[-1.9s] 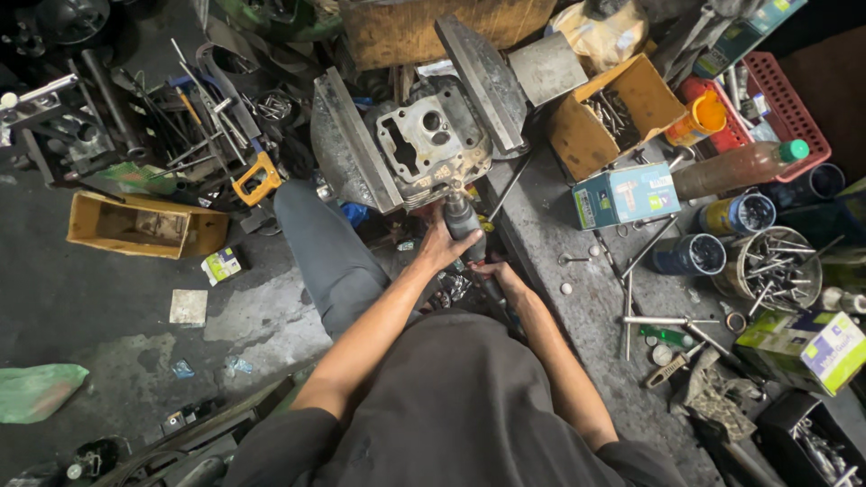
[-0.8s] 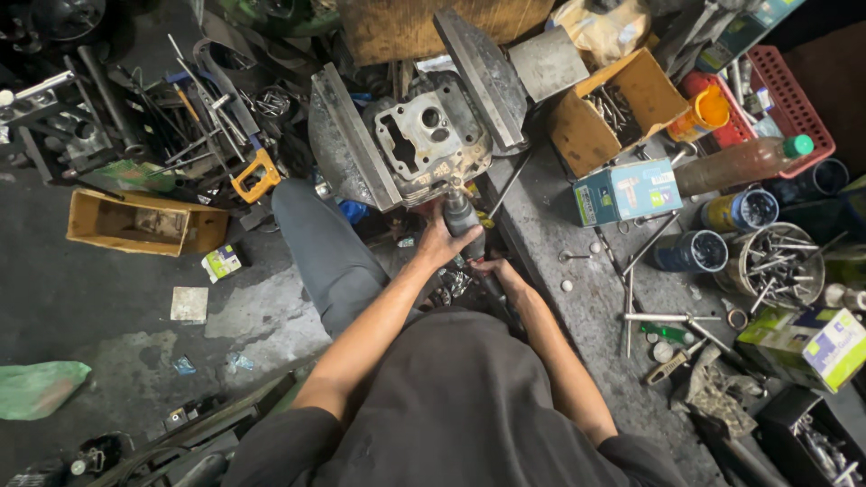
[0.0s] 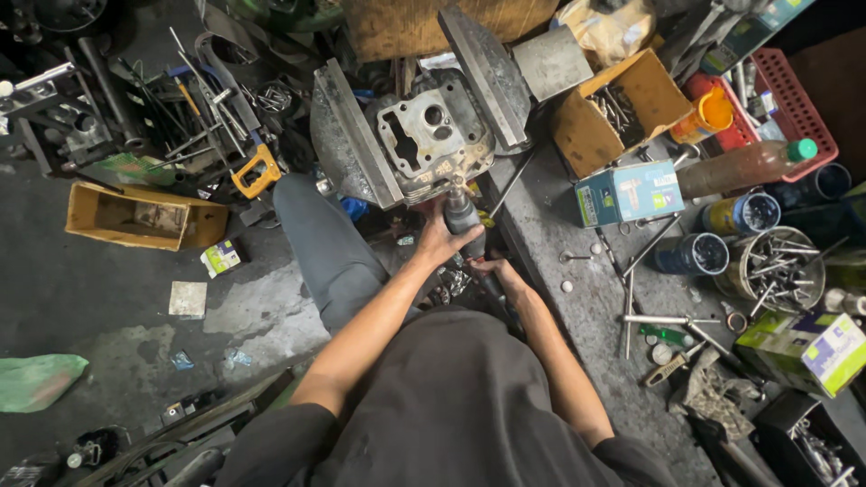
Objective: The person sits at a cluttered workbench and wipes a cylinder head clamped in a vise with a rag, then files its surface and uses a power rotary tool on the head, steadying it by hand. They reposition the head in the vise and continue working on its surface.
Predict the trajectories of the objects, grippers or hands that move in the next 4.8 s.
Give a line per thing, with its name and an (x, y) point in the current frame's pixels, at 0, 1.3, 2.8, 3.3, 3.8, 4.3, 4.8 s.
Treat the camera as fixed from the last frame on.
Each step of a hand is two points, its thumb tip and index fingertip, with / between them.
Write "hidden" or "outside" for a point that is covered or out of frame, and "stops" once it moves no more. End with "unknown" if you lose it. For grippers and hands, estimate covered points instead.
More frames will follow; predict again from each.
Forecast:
right hand: (465, 258)/(458, 257) (470, 248)/(487, 242) (473, 253)/(489, 237) (474, 253)/(482, 233) (472, 247)/(487, 237) (471, 250)/(480, 238) (465, 264)/(475, 253)

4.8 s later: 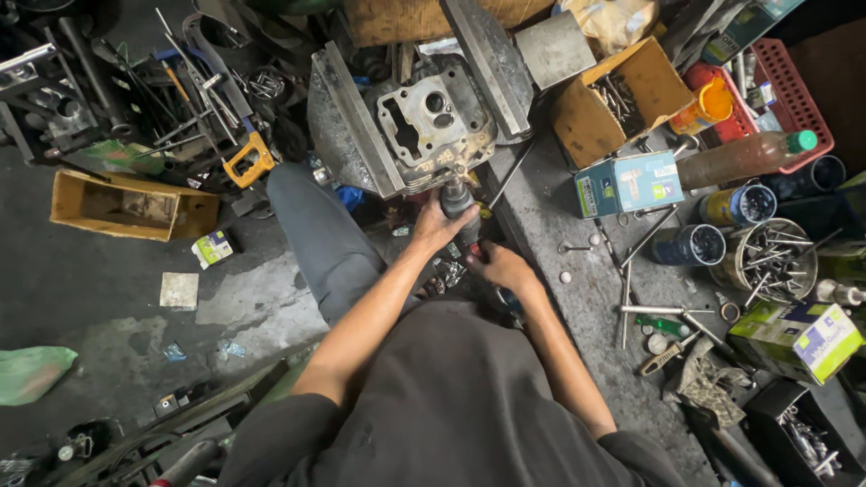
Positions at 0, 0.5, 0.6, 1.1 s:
right hand: (463, 254)/(473, 243) (456, 174)/(455, 149) (440, 163)/(437, 124) (449, 161)/(464, 116)

